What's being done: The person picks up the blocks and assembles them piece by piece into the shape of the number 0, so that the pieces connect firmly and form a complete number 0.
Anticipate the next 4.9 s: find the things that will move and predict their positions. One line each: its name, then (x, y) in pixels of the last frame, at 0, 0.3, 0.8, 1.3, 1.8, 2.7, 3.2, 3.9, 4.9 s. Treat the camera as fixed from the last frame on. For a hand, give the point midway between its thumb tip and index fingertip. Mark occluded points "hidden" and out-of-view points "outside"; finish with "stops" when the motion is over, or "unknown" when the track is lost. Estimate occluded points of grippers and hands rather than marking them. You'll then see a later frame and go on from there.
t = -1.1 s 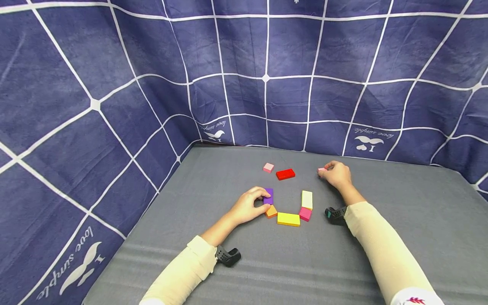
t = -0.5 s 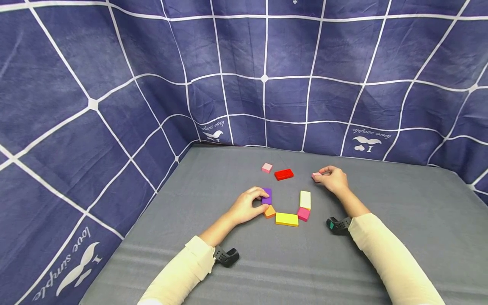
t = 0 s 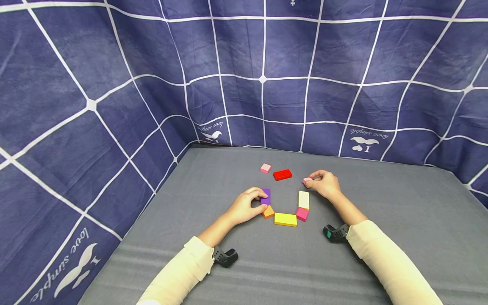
small light pink square block: (307, 180) (302, 181) (299, 185) stops
right hand: (308, 182) (303, 183) (299, 186) (299, 186) (299, 186) (304, 192) stops

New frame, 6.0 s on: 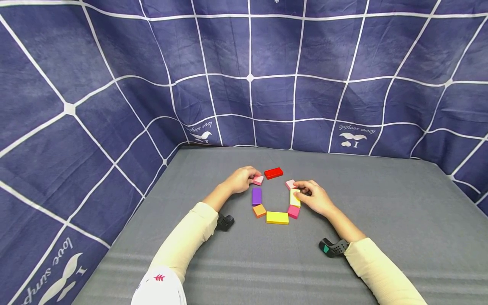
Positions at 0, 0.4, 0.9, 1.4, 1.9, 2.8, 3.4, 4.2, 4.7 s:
left hand: (254, 179) (255, 182) (255, 184) (252, 182) (256, 189) stops

